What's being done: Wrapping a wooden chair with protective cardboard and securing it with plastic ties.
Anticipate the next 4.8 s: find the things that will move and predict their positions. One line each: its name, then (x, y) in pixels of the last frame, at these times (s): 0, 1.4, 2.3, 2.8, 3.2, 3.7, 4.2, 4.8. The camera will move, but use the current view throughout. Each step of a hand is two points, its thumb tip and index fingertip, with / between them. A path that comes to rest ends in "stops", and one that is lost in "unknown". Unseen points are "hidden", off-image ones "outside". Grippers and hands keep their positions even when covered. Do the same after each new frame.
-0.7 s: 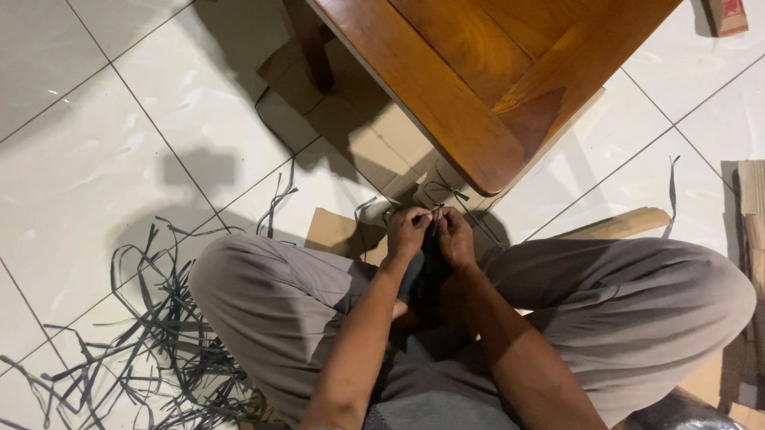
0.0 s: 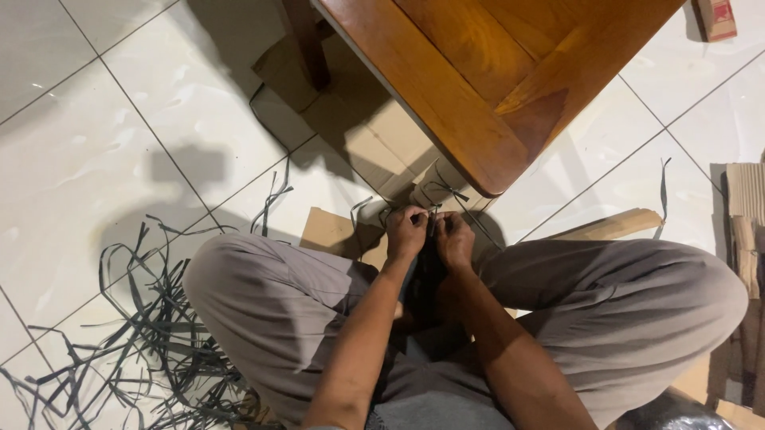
wooden chair: (488, 54) (488, 54) (488, 54) (488, 54) (488, 54) (488, 54) outside outside
black plastic tie: (432, 214) (436, 217) (429, 221) (462, 221) (502, 223) (502, 223) (502, 223) hidden
left hand: (421, 213)/(425, 212) (428, 211)/(421, 214) (413, 204)/(411, 204) (425, 197)/(426, 172) (413, 159)/(413, 136) (452, 51)/(384, 51) (470, 93)/(399, 76) (533, 156)/(441, 112)
right hand: (437, 219)/(439, 218) (439, 226)/(440, 227) (444, 219)/(444, 224) (474, 188)/(474, 181) (542, 144)/(543, 129) (615, 27)/(628, 5) outside outside

